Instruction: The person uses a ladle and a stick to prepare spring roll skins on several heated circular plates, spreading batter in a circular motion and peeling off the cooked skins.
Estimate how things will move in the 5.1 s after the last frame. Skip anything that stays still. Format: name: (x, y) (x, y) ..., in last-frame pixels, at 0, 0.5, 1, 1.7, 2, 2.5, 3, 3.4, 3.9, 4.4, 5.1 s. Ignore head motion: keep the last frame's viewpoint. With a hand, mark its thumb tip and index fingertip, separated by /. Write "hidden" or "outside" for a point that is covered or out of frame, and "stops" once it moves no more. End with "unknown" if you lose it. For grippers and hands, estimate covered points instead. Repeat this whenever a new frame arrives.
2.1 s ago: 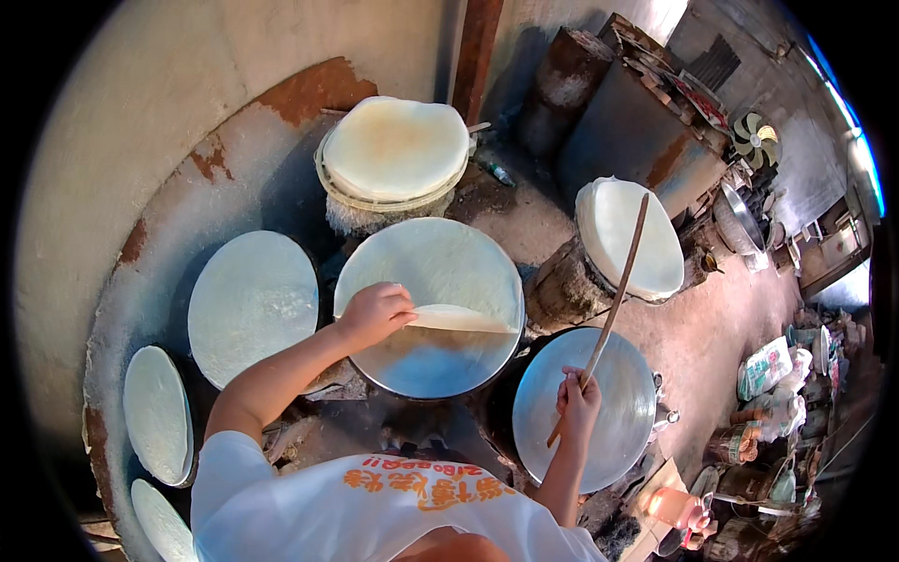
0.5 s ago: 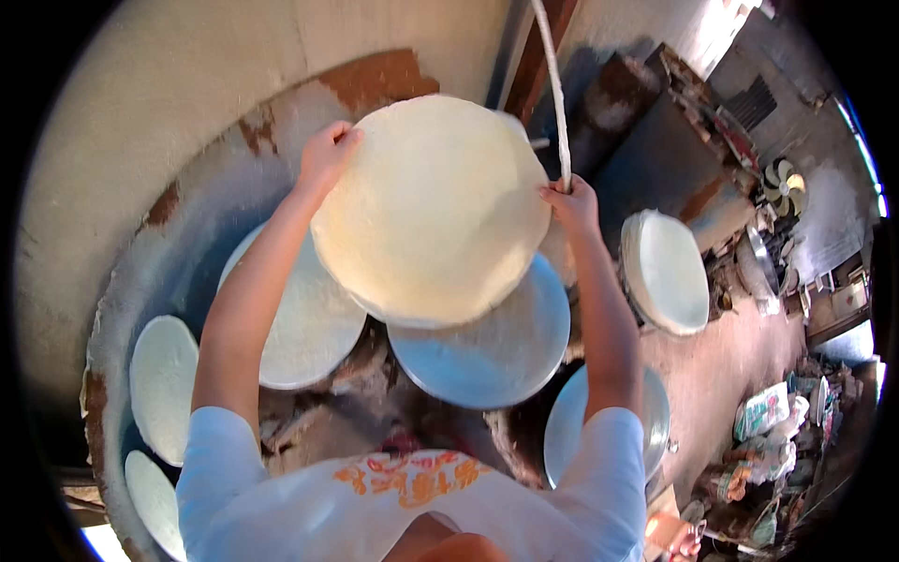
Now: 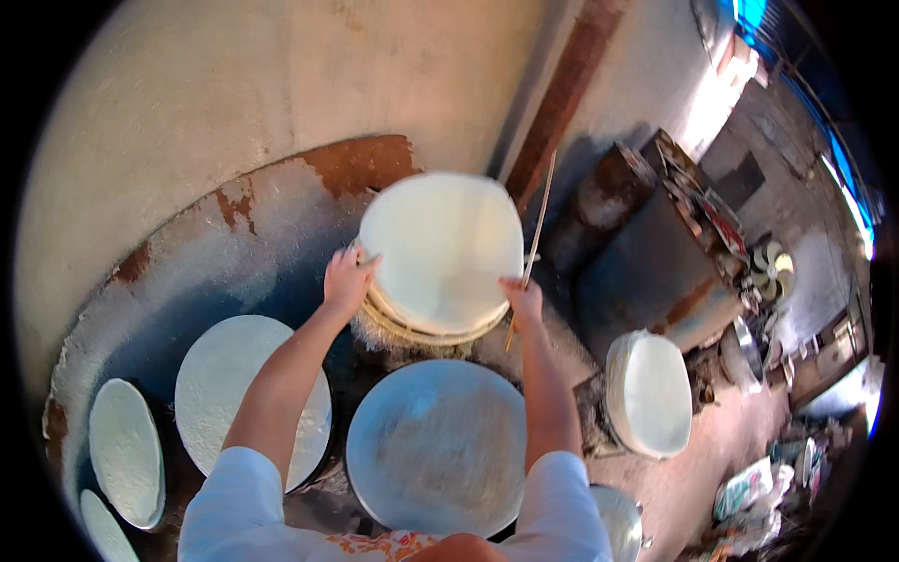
long flat wooden stick: (534, 250) (538, 238) (171, 549) hidden hidden hidden hidden hidden hidden hidden (503, 532)
left hand: (365, 270)/(375, 260) (263, 444)/(257, 422) unknown
right hand: (500, 281)/(503, 281) (521, 293)/(516, 292) outside unknown

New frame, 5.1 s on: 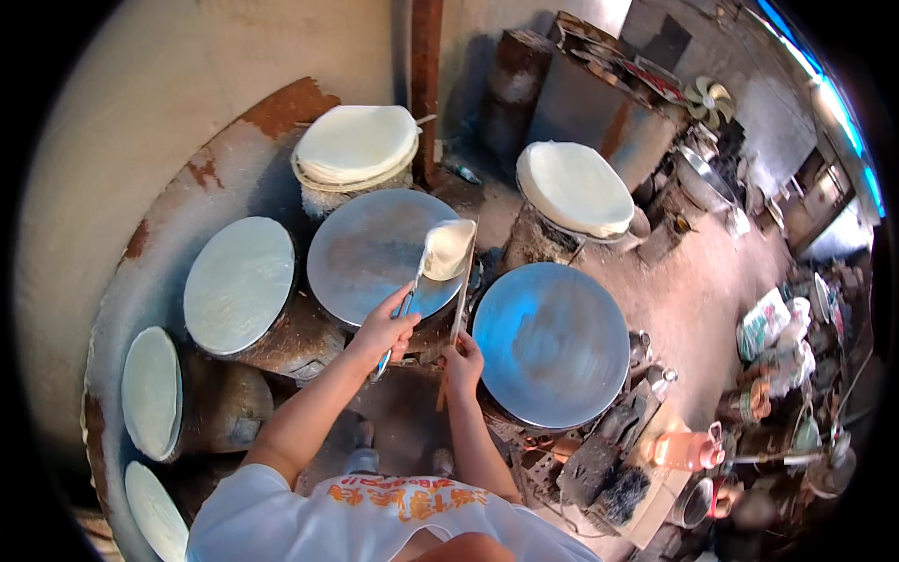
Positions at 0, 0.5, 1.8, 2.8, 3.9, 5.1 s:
long flat wooden stick: (458, 315) (445, 278) (381, 224) (386, 259) (357, 277) (432, 282)
metal ladle: (417, 285) (380, 217) (309, 245) (284, 296) (257, 279) (297, 287)
left hand: (407, 310)/(412, 288) (361, 250)/(374, 226) (318, 283)/(310, 261) (303, 350)/(287, 322) (260, 333)/(255, 300) (295, 347)/(295, 307)
right hand: (448, 348)/(455, 329) (421, 333)/(432, 313) (412, 270)/(402, 258) (447, 264)/(436, 256) (385, 340)/(384, 323) (426, 340)/(427, 327)

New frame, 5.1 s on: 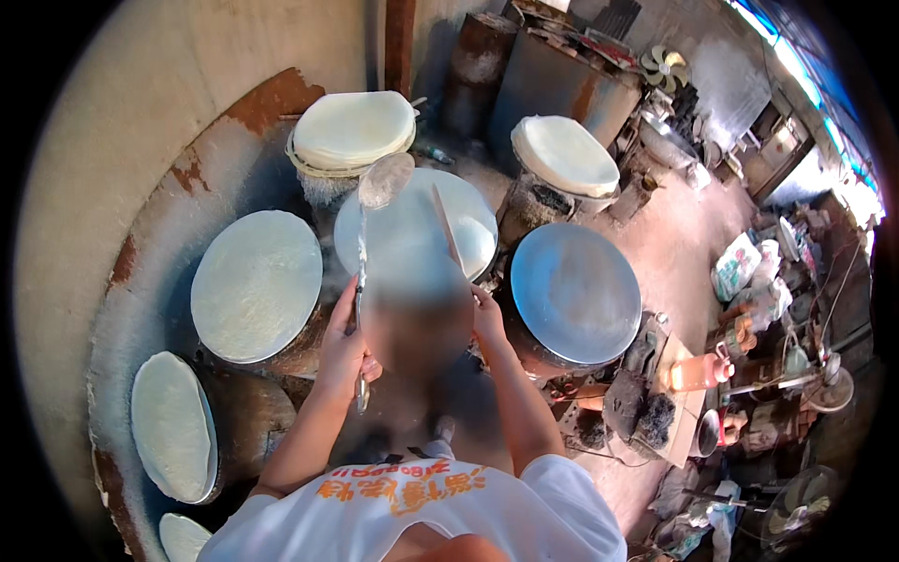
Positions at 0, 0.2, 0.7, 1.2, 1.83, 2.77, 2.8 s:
long flat wooden stick: (455, 250) (468, 332) (472, 276) (505, 285) (436, 290) (625, 336) (623, 340)
metal ladle: (362, 260) (384, 246) (413, 233) (410, 245) (391, 292) (637, 310) (635, 314)
left hand: (374, 321)/(356, 283) (402, 296)/(384, 259) (413, 252)/(410, 235) (412, 258)/(407, 257) (389, 321)/(396, 352) (627, 311)/(625, 329) (624, 315)/(622, 332)
right hand: (459, 304)/(456, 293) (472, 344)/(462, 334) (507, 309)/(502, 295) (510, 328)/(506, 319) (487, 328)/(482, 316) (612, 375)/(617, 359) (608, 380)/(613, 363)

